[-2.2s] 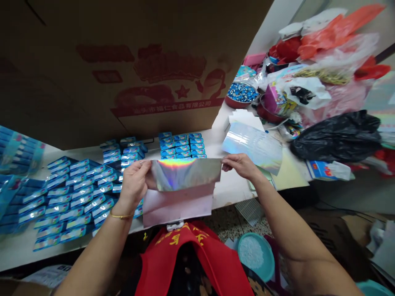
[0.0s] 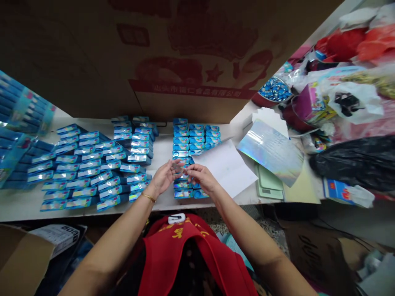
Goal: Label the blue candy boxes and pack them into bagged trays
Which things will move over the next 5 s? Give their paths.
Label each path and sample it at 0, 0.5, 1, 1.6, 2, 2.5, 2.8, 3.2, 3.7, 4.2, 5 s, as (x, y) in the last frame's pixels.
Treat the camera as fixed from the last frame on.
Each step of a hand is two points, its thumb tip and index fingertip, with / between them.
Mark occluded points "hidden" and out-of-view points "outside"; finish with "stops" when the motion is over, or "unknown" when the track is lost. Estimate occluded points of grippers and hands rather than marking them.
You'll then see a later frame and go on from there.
holographic sticker sheet with white backing: (225, 169) (225, 169) (225, 169) (221, 169) (222, 167) (222, 171) (218, 175) (221, 173) (222, 173) (222, 173) (217, 175)
holographic label strip: hidden hidden hidden hidden hidden hidden hidden (207, 158) (177, 167) (176, 161) hidden
left hand: (173, 161)/(180, 161) (171, 167)/(167, 162) (171, 171)/(168, 166) (199, 141)/(203, 146) (210, 149)/(209, 150) (208, 150)/(207, 150) (206, 149)/(206, 151) (196, 147)/(193, 144) (171, 166)/(168, 162) (170, 159)/(168, 155) (192, 140)/(194, 143)
right hand: (188, 171)/(188, 172) (183, 167)/(182, 170) (188, 165)/(184, 158) (223, 143)/(218, 141) (214, 151)/(209, 144) (217, 148)/(212, 146) (209, 151)/(204, 147) (212, 157)/(210, 160) (185, 166)/(184, 168) (184, 159)/(183, 162) (217, 145)/(213, 135)

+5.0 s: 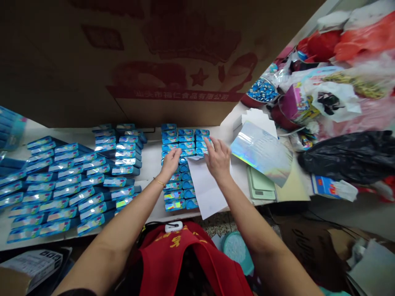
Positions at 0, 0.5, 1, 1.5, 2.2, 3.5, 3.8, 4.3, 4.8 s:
holographic sticker sheet with white backing: (209, 184) (214, 183) (215, 183) (217, 184) (215, 186) (215, 186) (218, 186) (218, 183) (220, 179)
holographic label strip: hidden hidden hidden (208, 171) (166, 164) (170, 162) hidden hidden hidden
left hand: (181, 150)/(182, 151) (202, 165)/(199, 157) (201, 166)/(197, 159) (197, 165)/(194, 156) (160, 164)/(158, 159) (161, 156)/(161, 152) (209, 158)/(207, 161) (209, 165)/(208, 161) (186, 155)/(185, 152)
right hand: (206, 153)/(202, 143) (208, 162)/(205, 155) (207, 160)/(203, 154) (214, 167)/(211, 168) (173, 163)/(172, 164) (194, 164)/(187, 155) (221, 169)/(215, 163) (212, 161)/(205, 157) (202, 157)/(199, 160)

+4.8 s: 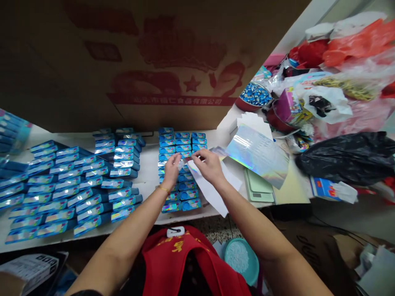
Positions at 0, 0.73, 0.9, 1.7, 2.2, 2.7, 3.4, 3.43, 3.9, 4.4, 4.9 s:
holographic sticker sheet with white backing: (214, 179) (219, 170) (219, 170) (218, 176) (211, 175) (206, 175) (207, 171) stops
holographic label strip: (186, 160) (162, 157) (163, 158) hidden hidden hidden hidden hidden hidden hidden hidden
left hand: (181, 156)/(181, 154) (155, 156)/(154, 153) (157, 158)/(155, 154) (206, 162)/(204, 161) (206, 169)/(210, 163) (191, 172)/(195, 167) (147, 150)/(153, 153) (146, 149)/(152, 152) (154, 151)/(151, 147) (159, 152)/(155, 148) (158, 152)/(160, 149)
right hand: (194, 157)/(192, 160) (168, 155)/(167, 157) (169, 155)/(169, 155) (223, 162)/(231, 155) (209, 164)/(202, 159) (206, 164)/(202, 166) (165, 151)/(165, 153) (165, 151)/(164, 153) (167, 149)/(165, 150) (169, 149)/(170, 148) (197, 156)/(189, 153)

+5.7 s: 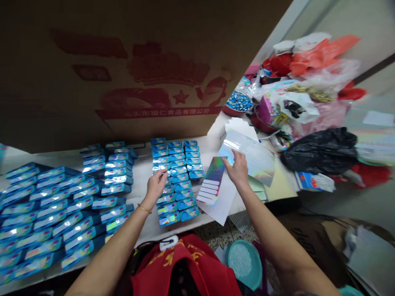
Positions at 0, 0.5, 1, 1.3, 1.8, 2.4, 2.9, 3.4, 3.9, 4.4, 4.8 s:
holographic sticker sheet with white backing: (217, 187) (218, 188) (186, 209) (180, 207) (177, 203) (177, 203) (177, 203) (177, 203) (178, 203) (178, 203) (173, 204)
left hand: (168, 174)/(170, 171) (213, 186)/(214, 184) (179, 186)/(180, 184) (163, 185)/(163, 186) (148, 158)/(153, 159) (149, 154)/(149, 150) (152, 157)/(151, 154) (162, 175)/(158, 166) (160, 173)/(162, 169) (161, 171)/(163, 170) (145, 158)/(151, 157)
right hand: (220, 158)/(227, 149) (233, 181)/(238, 168) (180, 180)/(174, 179) (169, 181)/(167, 183) (163, 155)/(163, 157) (162, 153)/(161, 154) (165, 152)/(164, 152) (168, 159)/(161, 153) (169, 168)/(164, 165) (170, 169)/(168, 171) (159, 148)/(160, 150)

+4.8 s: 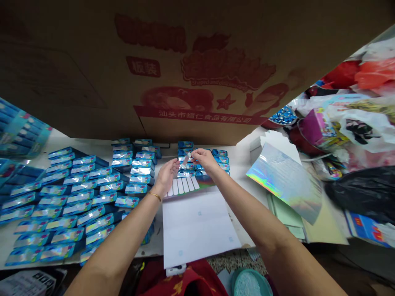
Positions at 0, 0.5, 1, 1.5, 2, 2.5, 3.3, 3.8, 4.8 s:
holographic sticker sheet with white backing: (197, 220) (197, 220) (197, 220) (193, 209) (196, 212) (196, 212) (198, 211) (197, 211) (195, 199)
holographic label strip: (186, 160) (180, 153) (182, 152) (185, 151) (185, 151) (185, 151) (185, 151) (185, 151) hidden
left hand: (173, 161)/(178, 160) (176, 155)/(174, 149) (177, 152)/(175, 148) (183, 162)/(181, 161) (186, 178)/(185, 168) (186, 177)/(186, 173) (186, 172)/(185, 172) (186, 172)/(186, 173) (176, 143)/(174, 140)
right hand: (191, 154)/(192, 156) (187, 150)/(187, 153) (188, 150)/(188, 152) (195, 156)/(189, 150) (196, 163)/(190, 157) (197, 162)/(190, 157) (200, 169)/(196, 168) (199, 176)/(195, 174) (186, 142)/(187, 143)

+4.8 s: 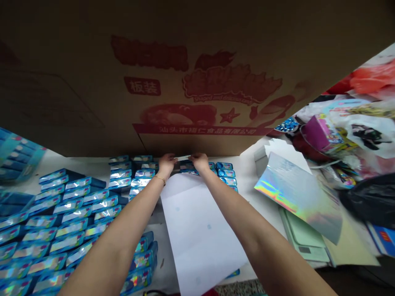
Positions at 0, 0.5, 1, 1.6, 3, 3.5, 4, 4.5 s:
small bunch of blue candy boxes: (186, 166) (186, 166) (186, 166) (186, 166) (175, 173) (164, 177) stops
blue candy box: hidden hidden hidden (199, 198) (199, 198) (191, 202) (187, 208) (178, 216)
right hand: (189, 157)/(189, 157) (192, 157)/(192, 156) (195, 169)/(193, 166) (222, 166)/(214, 163) (173, 176)/(174, 163) (182, 193)/(183, 176) (165, 203)/(170, 185) (174, 203)/(177, 187)

